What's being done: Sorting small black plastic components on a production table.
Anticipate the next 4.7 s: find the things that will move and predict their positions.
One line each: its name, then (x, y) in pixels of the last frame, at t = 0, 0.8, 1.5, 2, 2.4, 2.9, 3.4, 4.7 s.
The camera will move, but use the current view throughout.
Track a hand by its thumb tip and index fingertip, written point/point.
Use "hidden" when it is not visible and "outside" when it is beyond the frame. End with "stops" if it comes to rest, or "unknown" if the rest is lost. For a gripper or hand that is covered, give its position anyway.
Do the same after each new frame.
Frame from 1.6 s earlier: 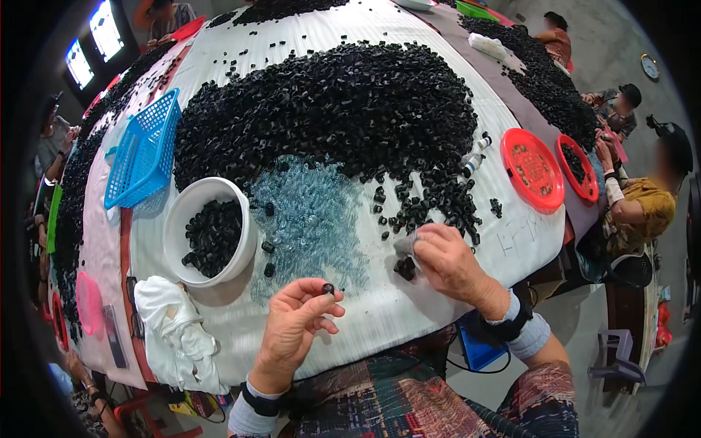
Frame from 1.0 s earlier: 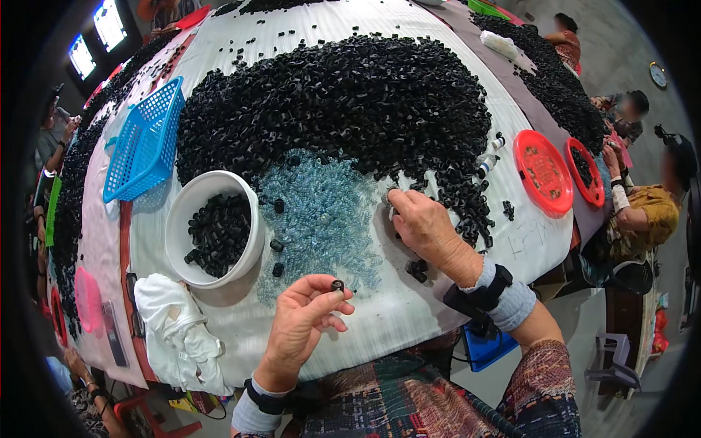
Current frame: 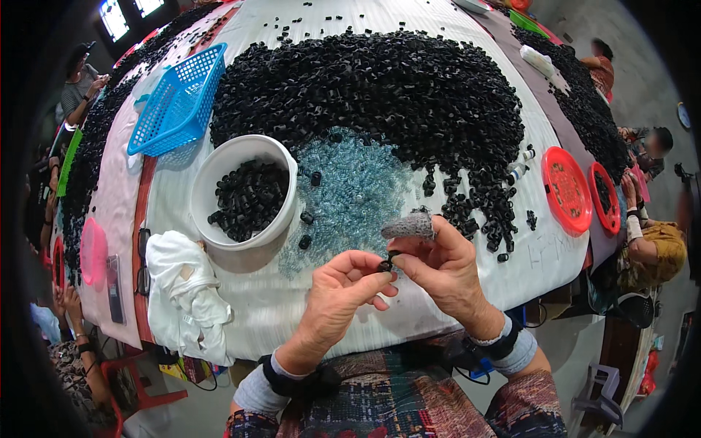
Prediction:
small black plastic component: (384, 266) (383, 267) (381, 268) (372, 268) (374, 273) (384, 277) (390, 279) (378, 273)
small black plastic component: (394, 255) (387, 258) (384, 265) (374, 263) (376, 269) (386, 272) (392, 275) (380, 271)
left hand: (383, 275)/(384, 261) (385, 275)/(382, 265) (380, 272)/(378, 269) (366, 267)/(373, 261) (370, 270)/(380, 267) (372, 275)/(381, 273) (380, 278)/(388, 275) (378, 282)/(375, 275)
right hand: (398, 260)/(397, 228) (393, 261)/(392, 242) (392, 267)/(387, 251) (379, 282)/(378, 254) (371, 289)/(379, 267) (382, 289)/(393, 271) (388, 291)/(395, 273) (387, 269)/(388, 262)

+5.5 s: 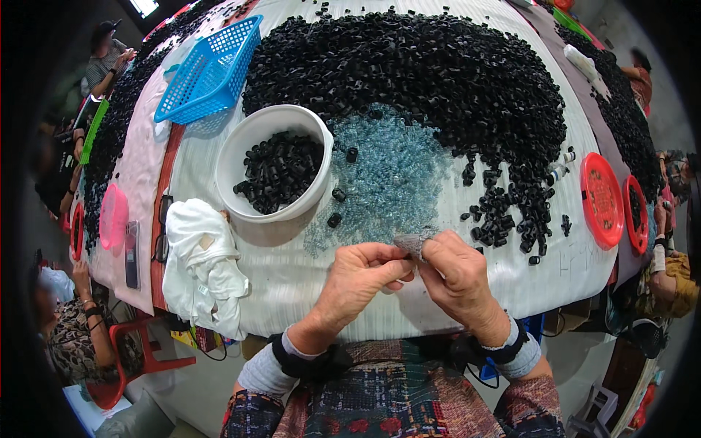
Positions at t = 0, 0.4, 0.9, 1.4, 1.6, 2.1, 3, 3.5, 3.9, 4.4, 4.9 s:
left hand: (406, 263)/(407, 258) (406, 262)/(407, 257) (400, 257)/(407, 253) (406, 264)/(411, 263) (406, 264)/(412, 265) (406, 261)/(409, 261) (406, 272)/(401, 262) (404, 270)/(401, 259) (406, 264)/(406, 261) (400, 248)/(410, 247) (408, 255)/(416, 255)
right hand: (421, 262)/(420, 255) (421, 261)/(421, 253) (399, 278)/(416, 252) (407, 279)/(424, 268) (407, 279)/(423, 268) (426, 264)/(421, 240) (418, 260)/(415, 244) (420, 259)/(417, 245) (417, 260)/(414, 246) (399, 277)/(415, 245) (407, 271)/(425, 255)

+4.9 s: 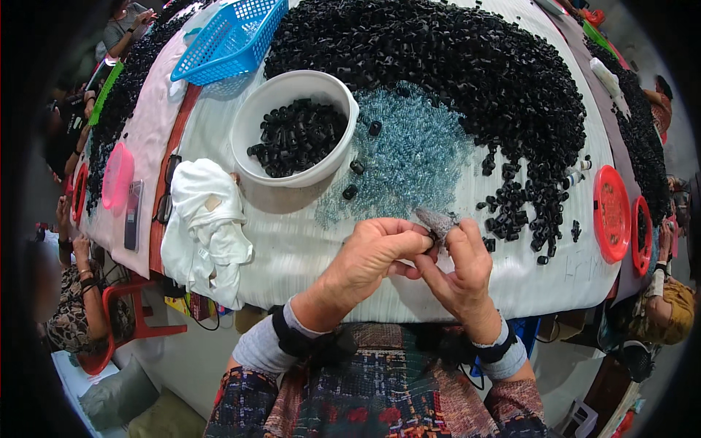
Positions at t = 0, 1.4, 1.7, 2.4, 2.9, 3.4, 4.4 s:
small black plastic component: (432, 243) (438, 256) (410, 236) hidden hidden hidden hidden
small black plastic component: (434, 238) (441, 254) (412, 234) hidden hidden hidden hidden
small black plastic component: hidden hidden hidden hidden (482, 216) (405, 248) (417, 228)
left hand: (422, 237)/(429, 238) (423, 247)/(430, 251) (400, 239)/(406, 234) (257, 133)/(269, 131) (389, 220)/(393, 217) (398, 244)/(400, 241) (411, 232)/(415, 223)
right hand: (418, 254)/(439, 239) (422, 265)/(444, 258) (427, 263)/(436, 236) (488, 232)/(492, 213) (479, 227)/(489, 205) (468, 219)/(466, 203) (448, 223)/(444, 200)

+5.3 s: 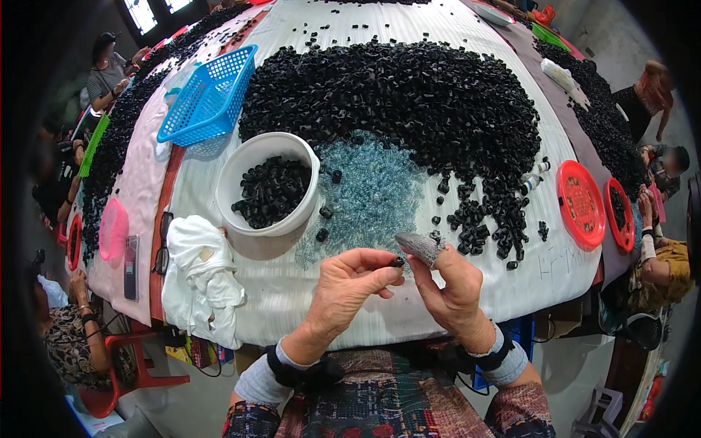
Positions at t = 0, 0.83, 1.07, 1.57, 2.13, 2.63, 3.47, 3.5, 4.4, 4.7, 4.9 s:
small black plastic component: (396, 262) (400, 262) (400, 266) (399, 265) (397, 266) (397, 259) (385, 254) (385, 254) (406, 272) (400, 260) (401, 259)
small black plastic component: (436, 220) (436, 220) (436, 220) (436, 220) (436, 220) (436, 220) hidden hidden hidden (411, 257) (408, 262)
left hand: (394, 272)/(395, 258) (396, 270)/(399, 257) (396, 272)/(399, 260) (395, 276)/(395, 260) (394, 271)/(395, 258) (392, 267)/(395, 255) (381, 261)/(384, 252) (380, 262)/(384, 252) (394, 270)/(399, 258) stops
right hand: (414, 264)/(413, 250) (412, 261)/(411, 241) (414, 266)/(411, 250) (410, 263)/(410, 247) (410, 265)/(409, 254) (429, 259)/(423, 238) (440, 226)/(437, 217) (440, 226)/(437, 216) (416, 272)/(407, 254) (416, 267)/(415, 246) (418, 263)/(415, 249)

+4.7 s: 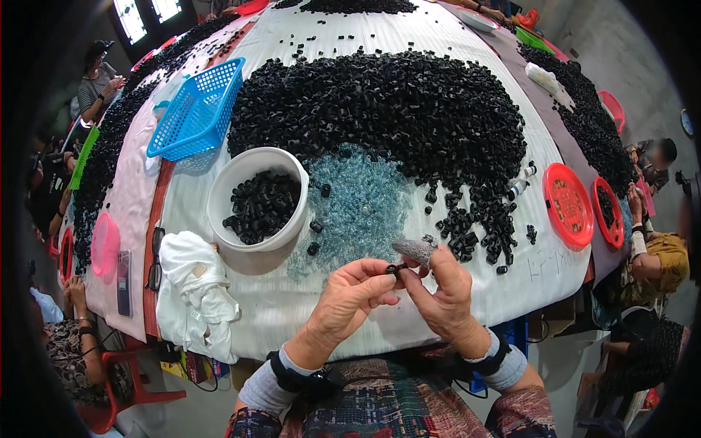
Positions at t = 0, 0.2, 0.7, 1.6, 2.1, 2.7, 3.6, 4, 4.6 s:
small black plastic component: (391, 270) (392, 270) (393, 272) (390, 277) (387, 276) (383, 280) (389, 286) (389, 291) (397, 296)
small black plastic component: (401, 267) (398, 273) (409, 267) (394, 274) (389, 273) (384, 272) (391, 279) (391, 285) (398, 290)
left hand: (384, 279)/(390, 265) (383, 278)/(390, 264) (389, 282)/(393, 270) (390, 284)/(391, 276) (385, 281)/(386, 276) (376, 274)/(383, 274) (377, 282)/(387, 287) (377, 288)/(384, 289) (389, 295)/(394, 293)
right hand: (407, 277)/(405, 256) (408, 273)/(405, 259) (416, 266)/(421, 243) (402, 275)/(401, 265) (399, 276)/(394, 269) (376, 302)/(388, 266) (388, 292)/(403, 284) (384, 297)/(397, 281) (389, 303)/(408, 292)

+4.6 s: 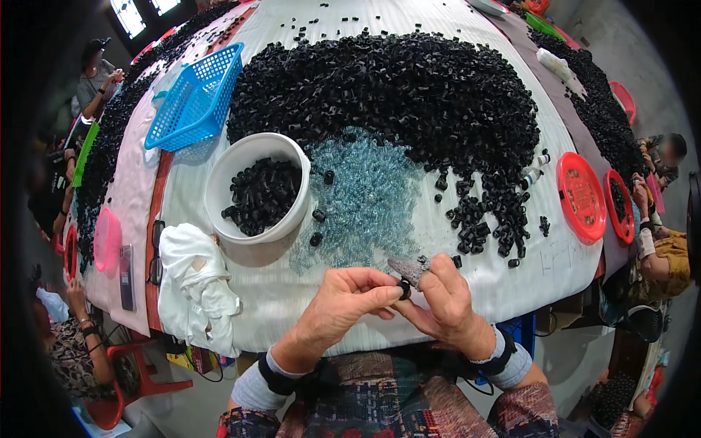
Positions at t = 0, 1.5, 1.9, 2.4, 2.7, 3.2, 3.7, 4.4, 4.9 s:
small black plastic component: (404, 290) (400, 287) (399, 287) (395, 276) (400, 285) (402, 293) (400, 293) (401, 291) (389, 272)
small black plastic component: (405, 285) (403, 283) (402, 284) (397, 273) (402, 282) (404, 290) (403, 287) (398, 280) (431, 246)
left hand: (396, 290)/(401, 286) (403, 296)/(407, 288) (399, 295)/(402, 288) (390, 283)/(397, 278) (391, 283)/(400, 283) (395, 293)/(400, 292) (388, 290)/(395, 289) (397, 287)/(403, 285) (382, 270)/(390, 269)
right hand: (396, 296)/(416, 286) (410, 289)/(403, 275) (407, 284)/(406, 267) (398, 289)/(400, 264) (386, 300)/(399, 277) (386, 303)/(407, 291) (391, 299)/(414, 291) (407, 279)/(400, 261) (428, 250)/(431, 241)

